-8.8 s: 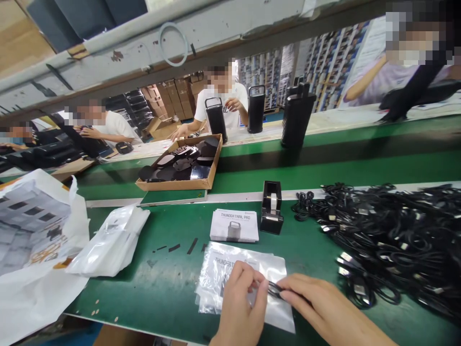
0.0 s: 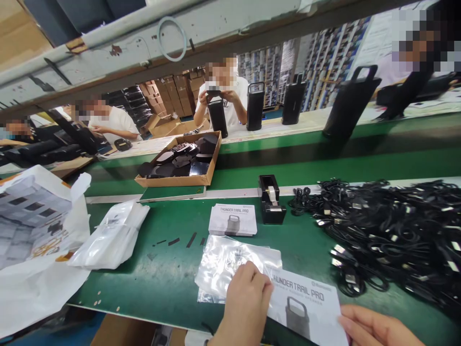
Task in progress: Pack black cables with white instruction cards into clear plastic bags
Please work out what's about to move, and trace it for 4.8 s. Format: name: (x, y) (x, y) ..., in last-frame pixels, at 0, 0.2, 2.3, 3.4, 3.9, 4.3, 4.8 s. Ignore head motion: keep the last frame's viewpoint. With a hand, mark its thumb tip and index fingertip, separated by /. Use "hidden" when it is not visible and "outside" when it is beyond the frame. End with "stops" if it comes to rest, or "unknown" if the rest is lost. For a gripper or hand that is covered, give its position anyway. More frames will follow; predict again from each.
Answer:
white instruction card: hidden (289, 298) (258, 281) (254, 262) (250, 257) (252, 257) (228, 275)
clear plastic bag: (240, 271) (242, 272) (258, 274) (254, 265) (250, 261) (252, 263) (226, 280)
coiled black USB cable: hidden hidden (257, 300) (248, 272) (246, 270) (250, 268) (221, 292)
left hand: (264, 285)/(270, 288) (269, 285)/(276, 290) (239, 254)/(241, 246) (242, 240)/(240, 250) (237, 238)/(238, 243) (241, 241)/(242, 248) (205, 255)/(207, 263)

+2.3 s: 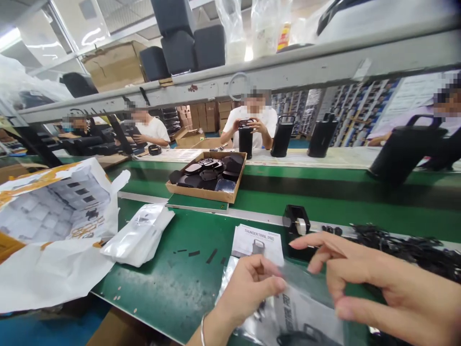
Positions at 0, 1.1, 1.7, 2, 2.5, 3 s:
white instruction card: (306, 317) (289, 296) (284, 289) (287, 290) (259, 303) hidden
clear plastic bag: (306, 309) (289, 300) (284, 294) (288, 297) (257, 308) outside
coiled black USB cable: (306, 337) (283, 306) (279, 302) (284, 301) (251, 320) hidden
white instruction card: (257, 245) (257, 245) (257, 245) (257, 245) (257, 245) (247, 244)
left hand: (288, 282)/(281, 274) (277, 268)/(271, 278) (270, 264)/(270, 271) (275, 269)/(274, 277) (241, 274)/(239, 283) (159, 345)/(166, 331)
right hand: (332, 300)/(345, 310) (308, 234)/(310, 244) (305, 262)/(306, 271) (302, 277)/(305, 258) (280, 299)/(282, 296) (259, 254)/(252, 244)

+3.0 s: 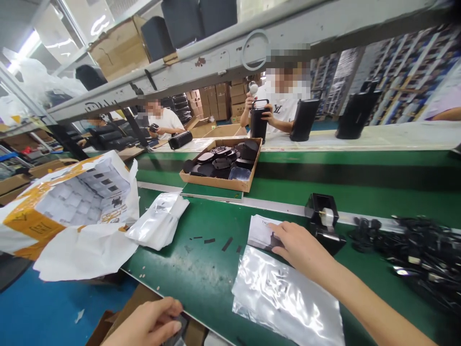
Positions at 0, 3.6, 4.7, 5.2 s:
white instruction card: (264, 234) (351, 345) (291, 291) (276, 277)
clear plastic bag: (285, 300) (282, 296) (282, 296) (266, 280)
left hand: (180, 322)/(186, 309) (313, 321)/(325, 331) (313, 313)/(321, 325) (265, 260)/(263, 275)
right hand: (278, 245)/(269, 234) outside (339, 325)/(321, 315) outside/(419, 339)

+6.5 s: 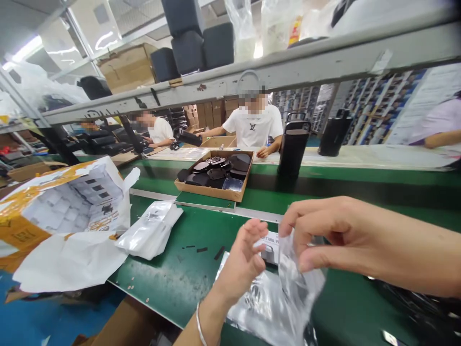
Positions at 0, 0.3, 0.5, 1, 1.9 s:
white instruction card: (297, 288) (307, 309) (292, 289) (294, 292) (284, 278)
clear plastic bag: (299, 286) (311, 308) (295, 286) (294, 294) (287, 284)
coiled black USB cable: (294, 300) (285, 312) (288, 291) (287, 296) (281, 292)
left hand: (262, 258)/(262, 223) (290, 265)/(286, 274) (281, 261)/(292, 269) (255, 248)/(262, 242) (272, 258)/(271, 267)
right hand: (291, 262)/(304, 273) (337, 288)/(353, 294) (322, 289)/(311, 252) (316, 275)/(302, 278) (307, 243)/(304, 253)

